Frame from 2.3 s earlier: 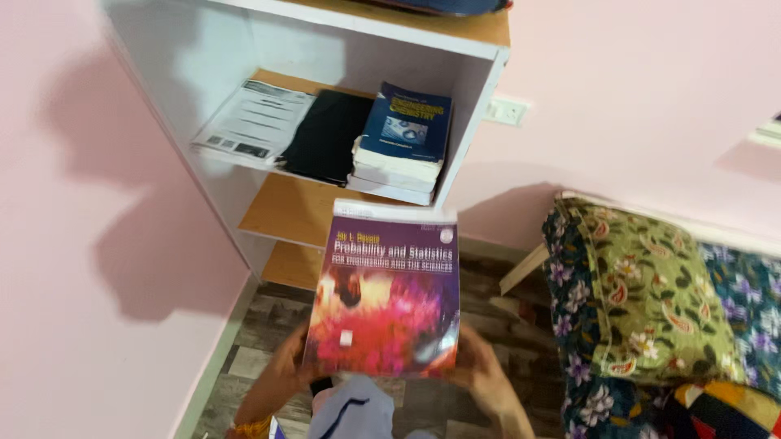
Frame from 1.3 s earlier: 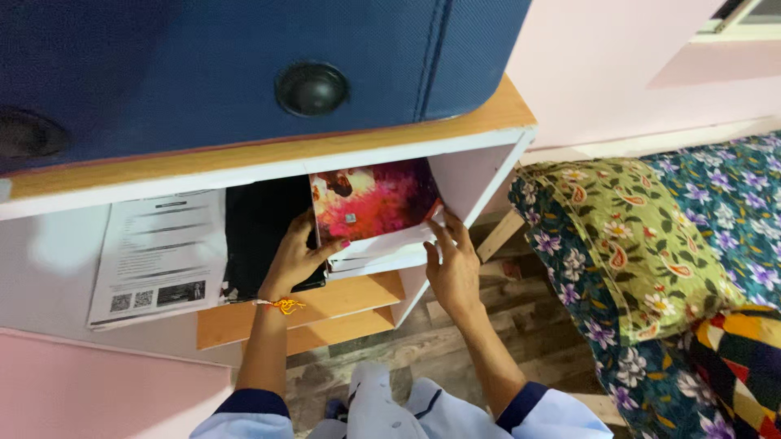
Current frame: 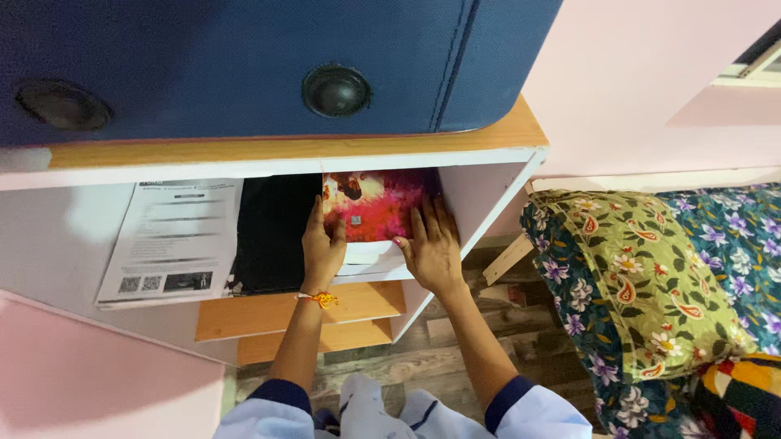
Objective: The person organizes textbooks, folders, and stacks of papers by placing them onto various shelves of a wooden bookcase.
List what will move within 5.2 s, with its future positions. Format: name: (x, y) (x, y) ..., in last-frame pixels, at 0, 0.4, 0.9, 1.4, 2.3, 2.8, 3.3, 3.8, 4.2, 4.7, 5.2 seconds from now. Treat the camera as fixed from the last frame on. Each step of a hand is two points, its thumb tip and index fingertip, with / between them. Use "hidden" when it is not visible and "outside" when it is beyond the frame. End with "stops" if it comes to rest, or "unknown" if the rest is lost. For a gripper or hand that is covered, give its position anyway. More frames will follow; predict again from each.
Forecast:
Probability and Statistics textbook: (381, 207) (384, 209) (354, 194) stops
white Financial Accounting textbook: hidden hidden hidden outside outside outside outside outside outside outside (274, 435)
left hand: (341, 222)/(318, 196) (343, 219)/(326, 191) (353, 255)/(348, 224) outside outside outside outside outside outside outside outside
right hand: (395, 236)/(415, 205) (398, 237)/(421, 210) (392, 246)/(412, 213) (363, 234)/(379, 188) (295, 436)/(281, 409) outside outside outside outside outside (319, 417)/(293, 403)

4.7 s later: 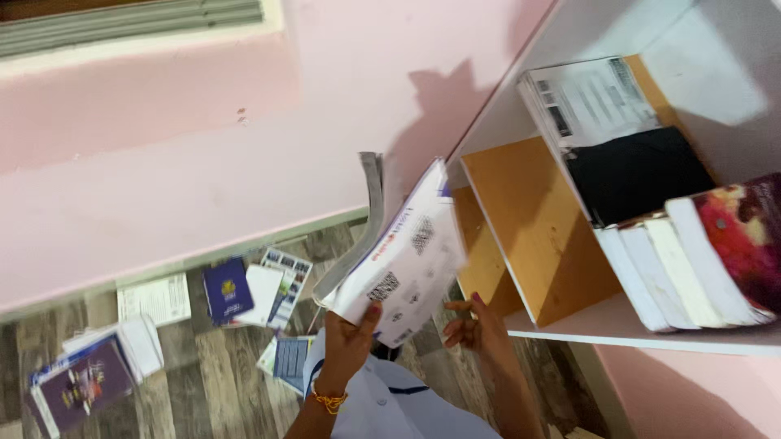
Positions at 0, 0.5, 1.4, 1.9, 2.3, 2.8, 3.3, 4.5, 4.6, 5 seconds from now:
white Financial Accounting textbook: (397, 256) (521, 293) (772, 186) outside outside outside outside outside outside hidden
left hand: (374, 307)/(368, 293) (512, 309)/(557, 330) (740, 142)/(750, 112) (756, 120)/(774, 105) (773, 151)/outside (779, 147)/outside (780, 149)/outside (536, 272)/(544, 262) (503, 277)/(506, 267) (360, 353)/(360, 343)
right hand: (477, 297)/(448, 308) (601, 325)/(569, 293) outside outside outside outside outside (759, 170)/outside (749, 172)/outside (498, 184)/(511, 155)

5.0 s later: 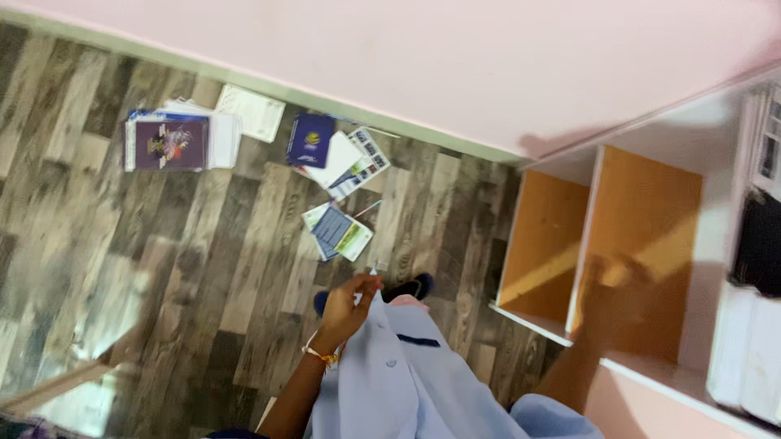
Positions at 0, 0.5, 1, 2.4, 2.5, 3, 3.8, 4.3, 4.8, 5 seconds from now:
navy university notebook with gold crest: (311, 140) (311, 140) (311, 140) (276, 164) (277, 165) (273, 170) (264, 210) (246, 219) (220, 209) (219, 206)
white brochure with photo grid: (360, 162) (360, 162) (360, 162) (360, 162) (319, 100) (318, 98) (265, 152) (218, 146) (166, 125) (160, 125)
stack of purple and blue booklets: (166, 143) (166, 143) (166, 143) (166, 143) (166, 143) (166, 143) (166, 143) (166, 143) (166, 143) (121, 119)
left hand: (373, 286)/(378, 278) (286, 256)/(287, 253) (296, 207)/(294, 209) (283, 174)/(282, 170) (284, 174)/(283, 171) (278, 173)/(277, 172) (258, 209)/(249, 212) (235, 218)/(227, 226) (214, 208)/(210, 217) (218, 204)/(214, 214)
right hand: (594, 259)/(631, 246) (341, 262)/(349, 250) (320, 167)/(326, 163) (320, 127)/(326, 129) (314, 123)/(322, 129) (315, 120)/(322, 113) (283, 153)/(282, 139) (246, 135)/(239, 125) (202, 111)/(194, 106) (198, 105)/(189, 99)

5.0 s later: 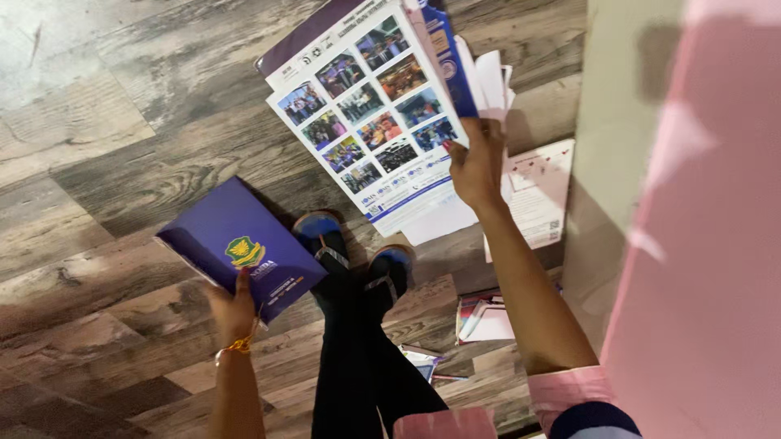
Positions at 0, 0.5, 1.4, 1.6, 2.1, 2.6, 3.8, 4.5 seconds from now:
white brochure with photo grid: (372, 122) (377, 119) (406, 102) (408, 99) outside hidden hidden hidden
stack of purple and blue booklets: (378, 73) (379, 68) (378, 75) (377, 83) (370, 134) outside outside outside
left hand: (245, 269)/(216, 269) (361, 179)/(315, 163) (378, 179)/(354, 177) (376, 179)/(345, 172) (367, 199)/(291, 170) unknown
right hand: (452, 147)/(457, 121) (449, 140)/(467, 116) (460, 147)/(485, 126) (454, 150)/(482, 126) (464, 212)/(490, 186) outside outside unknown

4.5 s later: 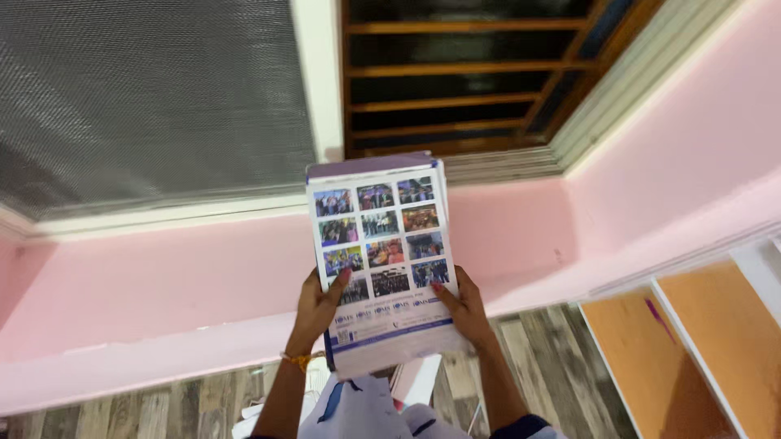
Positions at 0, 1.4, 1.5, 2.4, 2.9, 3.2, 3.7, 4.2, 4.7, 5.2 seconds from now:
white brochure with photo grid: (384, 262) (764, 422) outside outside outside outside outside outside outside outside
stack of purple and blue booklets: (378, 232) (746, 401) (780, 374) outside outside outside outside outside outside outside
left hand: (347, 271)/(348, 261) (652, 382)/(647, 357) (683, 361)/(684, 339) outside outside outside outside outside outside outside
right hand: (437, 283)/(438, 272) outside outside outside outside outside outside outside outside outside

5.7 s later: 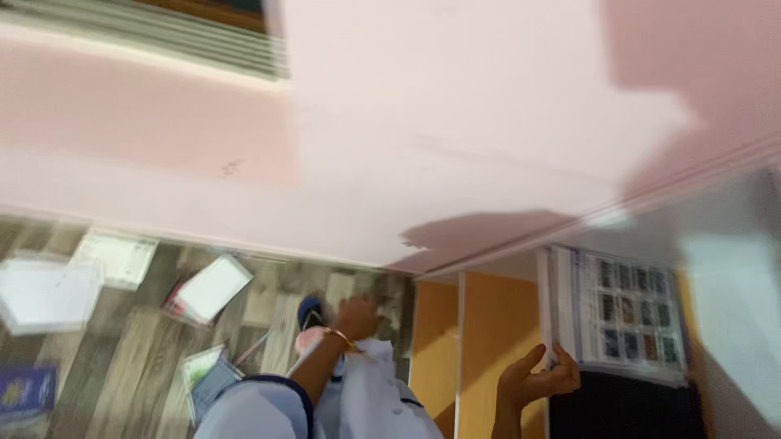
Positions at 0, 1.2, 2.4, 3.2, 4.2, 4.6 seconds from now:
stack of white printed forms: (49, 294) (49, 294) (57, 231) outside (27, 152) (14, 142)
left hand: (384, 321)/(372, 299) outside/(2, 416) outside/(2, 262) outside outside outside
right hand: (538, 339)/(551, 343) outside (8, 220)/(26, 203) outside outside outside

